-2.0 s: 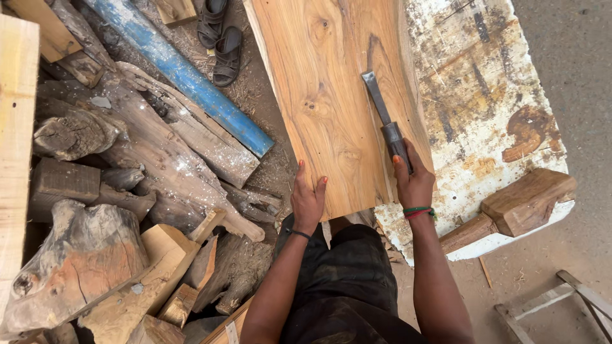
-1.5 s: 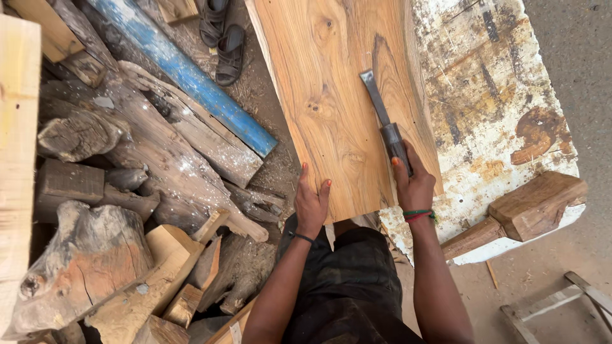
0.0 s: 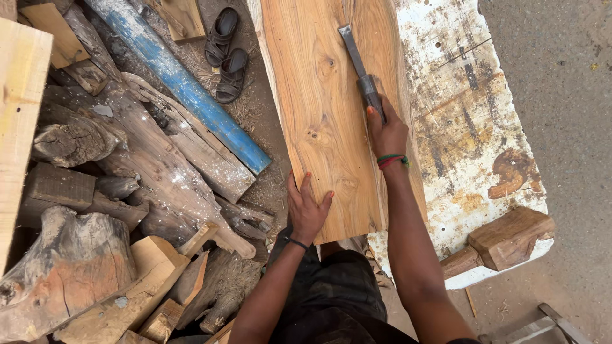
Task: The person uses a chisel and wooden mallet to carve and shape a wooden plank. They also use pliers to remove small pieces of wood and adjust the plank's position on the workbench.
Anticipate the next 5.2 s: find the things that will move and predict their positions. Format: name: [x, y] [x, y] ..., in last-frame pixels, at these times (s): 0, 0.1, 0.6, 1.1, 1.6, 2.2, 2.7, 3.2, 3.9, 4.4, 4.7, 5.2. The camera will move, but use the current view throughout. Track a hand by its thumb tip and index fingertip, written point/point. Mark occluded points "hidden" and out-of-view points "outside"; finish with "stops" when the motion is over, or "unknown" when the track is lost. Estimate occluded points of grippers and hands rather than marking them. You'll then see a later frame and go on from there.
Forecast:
metal chisel with dark handle: [362, 76] [357, 86] [360, 86] [381, 128] [376, 105] [353, 39] [347, 19] [348, 12] [358, 24] [359, 31] [352, 13] [349, 9]
wide wooden plank with pale natural edge: [337, 96] [332, 88] [331, 81] [332, 72] stops
left hand: [331, 194]/[306, 173] [332, 195]/[305, 175] [333, 193]/[308, 173] [342, 162]/[317, 136] [342, 133]/[314, 105] [352, 129]/[317, 98] [363, 123]/[328, 90] [366, 125]/[330, 94] [359, 117]/[322, 88] [360, 120]/[323, 90] [359, 119]/[323, 88] [357, 115]/[322, 83]
right hand: [373, 114]/[381, 103] [368, 115]/[377, 102] [368, 116]/[377, 107] [400, 165]/[411, 147] [381, 145]/[390, 117] [357, 86]/[367, 56] [355, 73]/[363, 41] [357, 58]/[364, 23] [366, 69]/[372, 36] [369, 76]/[373, 41] [358, 59]/[365, 22] [358, 54]/[364, 15]

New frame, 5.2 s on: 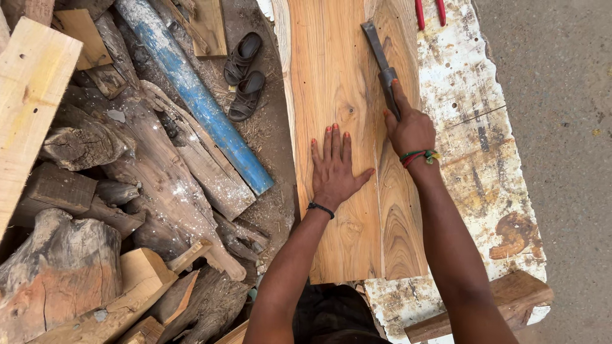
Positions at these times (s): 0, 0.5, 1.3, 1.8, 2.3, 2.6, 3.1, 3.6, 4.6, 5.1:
metal chisel with dark handle: [384, 69] [378, 104] [389, 60] [375, 43] [375, 37] [373, 70] [371, 53] [376, 32] [436, 204] [456, 289]
left hand: [374, 169]/[344, 131] [369, 168]/[340, 131] [380, 172]/[351, 136] [378, 176]/[347, 142] [376, 179]/[347, 144] [380, 179]/[351, 145] [381, 182]/[353, 149] [381, 180]/[355, 146] [367, 186]/[345, 153] [342, 205]/[328, 175]
right hand: [385, 112]/[398, 78] [379, 144]/[390, 116] [393, 111]/[405, 77] [383, 89]/[394, 53] [385, 89]/[397, 53] [378, 120]/[392, 86] [382, 107]/[394, 71] [387, 84]/[400, 48] [424, 241]/[446, 220] [436, 298]/[420, 287]

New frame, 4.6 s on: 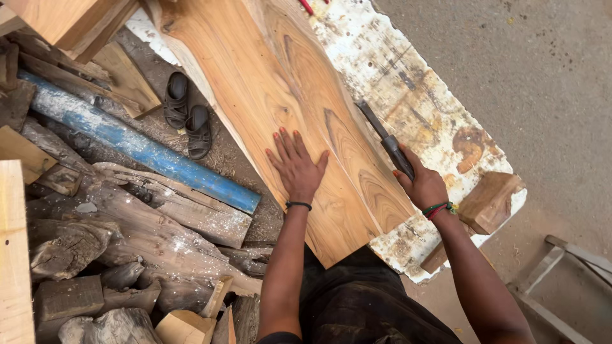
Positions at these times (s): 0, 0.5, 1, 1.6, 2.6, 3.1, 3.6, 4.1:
metal chisel with dark handle: [384, 138] [439, 199] [436, 193] [428, 194] [431, 185] [431, 185] hidden hidden
wide wooden plank with pale natural edge: [289, 113] [289, 113] [293, 104] [298, 110] [225, 211] [226, 126] [241, 77] outside
left hand: [326, 151]/[293, 132] [313, 178]/[288, 158] [296, 215]/[297, 206] [313, 223]/[309, 215] outside outside [142, 244]/[129, 248] [90, 102]/[99, 128]
right hand: [395, 173]/[405, 146] [431, 214]/[415, 213] [428, 199]/[418, 204] [422, 205]/[437, 195] [312, 171]/[317, 161] [300, 106]/[282, 114] [311, 56]/[292, 67] outside

